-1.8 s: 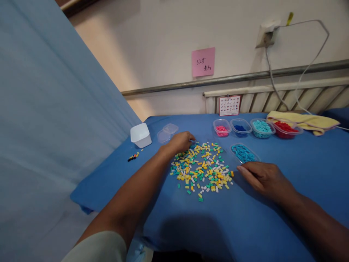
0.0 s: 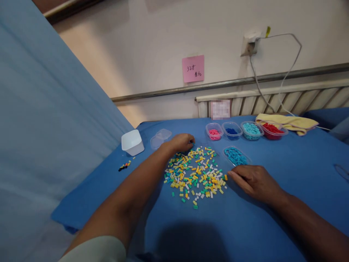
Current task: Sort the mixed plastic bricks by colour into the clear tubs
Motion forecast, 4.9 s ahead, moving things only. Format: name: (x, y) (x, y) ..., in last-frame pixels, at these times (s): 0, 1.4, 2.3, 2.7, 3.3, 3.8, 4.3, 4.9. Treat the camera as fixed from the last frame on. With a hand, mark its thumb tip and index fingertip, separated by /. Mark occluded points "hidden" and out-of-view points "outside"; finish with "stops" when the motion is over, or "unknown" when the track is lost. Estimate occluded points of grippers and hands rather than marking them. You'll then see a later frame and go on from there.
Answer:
left hand: (191, 146)/(193, 144) (223, 148)/(223, 149) (182, 141)/(185, 140) (178, 152)/(181, 152) (178, 155)/(183, 154) (180, 152)/(184, 154) (182, 154)/(182, 153) (176, 159)/(182, 160)
right hand: (230, 174)/(235, 182) (222, 180)/(230, 188) (228, 180)/(233, 187) (226, 181)/(232, 190) (225, 183)/(229, 190) (226, 183)/(229, 188) stops

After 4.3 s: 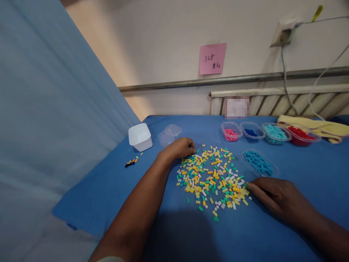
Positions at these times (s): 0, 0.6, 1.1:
left hand: (194, 152)/(193, 151) (188, 158)/(194, 159) (186, 155)/(191, 157)

